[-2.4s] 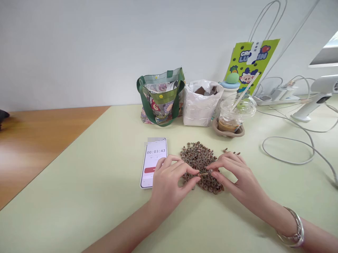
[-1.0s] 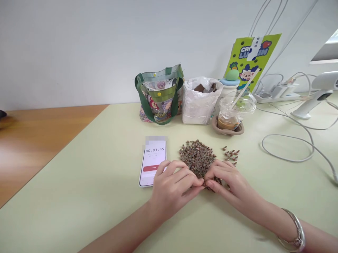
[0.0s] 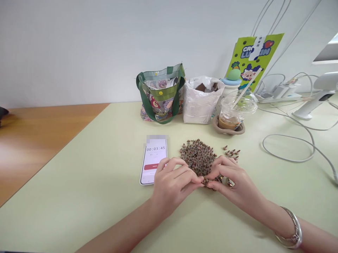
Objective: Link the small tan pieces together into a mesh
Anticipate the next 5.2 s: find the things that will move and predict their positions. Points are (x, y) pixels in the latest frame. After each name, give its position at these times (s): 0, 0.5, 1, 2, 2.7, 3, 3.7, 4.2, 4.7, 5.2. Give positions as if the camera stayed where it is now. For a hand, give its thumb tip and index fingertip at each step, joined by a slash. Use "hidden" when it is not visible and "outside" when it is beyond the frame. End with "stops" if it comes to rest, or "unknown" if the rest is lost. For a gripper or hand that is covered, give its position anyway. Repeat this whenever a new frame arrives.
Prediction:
small tan metal piece: (205, 181) (206, 183) (206, 178) (234, 146) hidden hidden hidden hidden hidden hidden
small tan metal piece: hidden hidden hidden hidden (217, 170) (217, 171) (206, 181) (205, 180) stops
left hand: (202, 178)/(197, 184) (204, 180)/(197, 185) (201, 176)/(198, 181) (194, 176)/(201, 183) (194, 176)/(201, 183) (193, 175)/(198, 183) (204, 182)/(203, 178) (202, 178)/(198, 181) (203, 178)/(197, 180) (203, 177)/(200, 178)
right hand: (207, 180)/(209, 183) (207, 182)/(209, 186) (210, 177)/(207, 177) (237, 144)/(237, 147) (218, 170)/(217, 169) (218, 171)/(220, 171) (208, 183)/(204, 182) (206, 183)/(207, 185) (206, 183)/(208, 183) (208, 182)/(208, 180)

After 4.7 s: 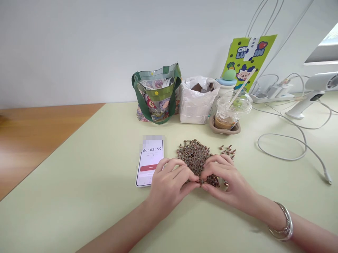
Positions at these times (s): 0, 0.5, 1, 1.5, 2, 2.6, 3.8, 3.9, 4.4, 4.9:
small tan metal piece: (201, 181) (202, 180) (201, 179) (200, 179) (200, 178) (200, 176) (201, 182) (201, 182) (201, 183) (209, 164)
left hand: (199, 180)/(194, 182) (200, 179)/(197, 180) (201, 180)/(194, 179) (198, 179)/(194, 178) (193, 177)/(192, 178) (195, 175)/(191, 177) (200, 182)/(193, 182) (200, 182)/(193, 183) (199, 181)/(194, 185) (194, 173)/(196, 177)
right hand: (202, 184)/(204, 184) (205, 182)/(204, 181) (204, 179)/(204, 179) (205, 178)/(203, 178) (206, 178)/(204, 178) (206, 176)/(202, 175) (202, 181)/(203, 182) (202, 180)/(203, 183) (203, 182)/(203, 183) (212, 164)/(212, 165)

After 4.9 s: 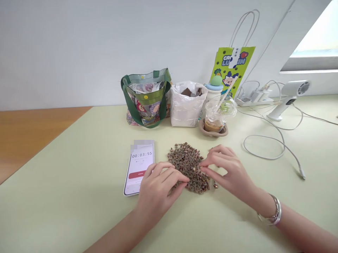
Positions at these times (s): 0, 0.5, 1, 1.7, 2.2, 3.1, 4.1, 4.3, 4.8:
small tan metal piece: (199, 168) (212, 162) hidden hidden hidden hidden hidden hidden hidden
left hand: (184, 178)/(186, 183) (182, 180)/(187, 186) (182, 183)/(187, 189) (186, 183)/(191, 181) (190, 186)/(196, 181) (191, 187)/(185, 189) (190, 185)/(186, 185) stops
right hand: (202, 168)/(201, 169) (214, 160)/(217, 163) (210, 179)/(211, 176) (204, 173)/(203, 169) (197, 186)/(194, 186) (193, 190)/(193, 189) (194, 186)/(193, 184) (193, 185)/(193, 183) (194, 182)/(195, 184)

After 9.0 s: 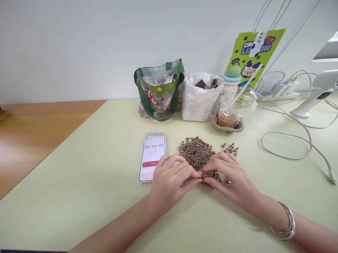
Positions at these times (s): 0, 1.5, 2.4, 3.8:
small tan metal piece: (204, 176) (204, 181) (214, 155) hidden
left hand: (200, 176)/(196, 177) (202, 179)/(198, 183) (198, 171)/(199, 174) (197, 173)/(201, 171)
right hand: (206, 178)/(204, 177) (204, 181)/(205, 184) (218, 157)/(218, 157) (213, 169)/(212, 169)

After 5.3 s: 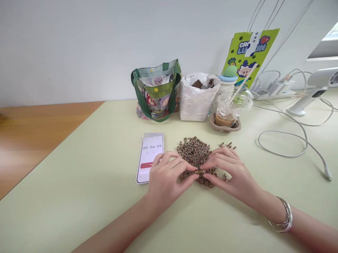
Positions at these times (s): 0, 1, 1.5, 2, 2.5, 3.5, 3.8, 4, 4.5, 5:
small tan metal piece: (201, 172) (200, 178) (201, 177) (202, 176) (221, 158) hidden hidden hidden hidden hidden
left hand: (197, 173)/(194, 172) (201, 178)/(196, 180) (200, 177)/(197, 179) (200, 177)/(196, 176) (198, 177)/(199, 179) (198, 175)/(199, 174) (202, 178)/(196, 173) (201, 177)/(195, 173) (199, 174)/(197, 176) (198, 174)/(195, 176)
right hand: (205, 173)/(203, 171) (203, 180)/(202, 181) (204, 178)/(202, 177) (205, 177)/(205, 176) (224, 157)/(227, 158) (215, 165)/(215, 166) (209, 170)/(210, 174) (208, 171)/(209, 177) (205, 177)/(203, 175) (203, 178)/(203, 175)

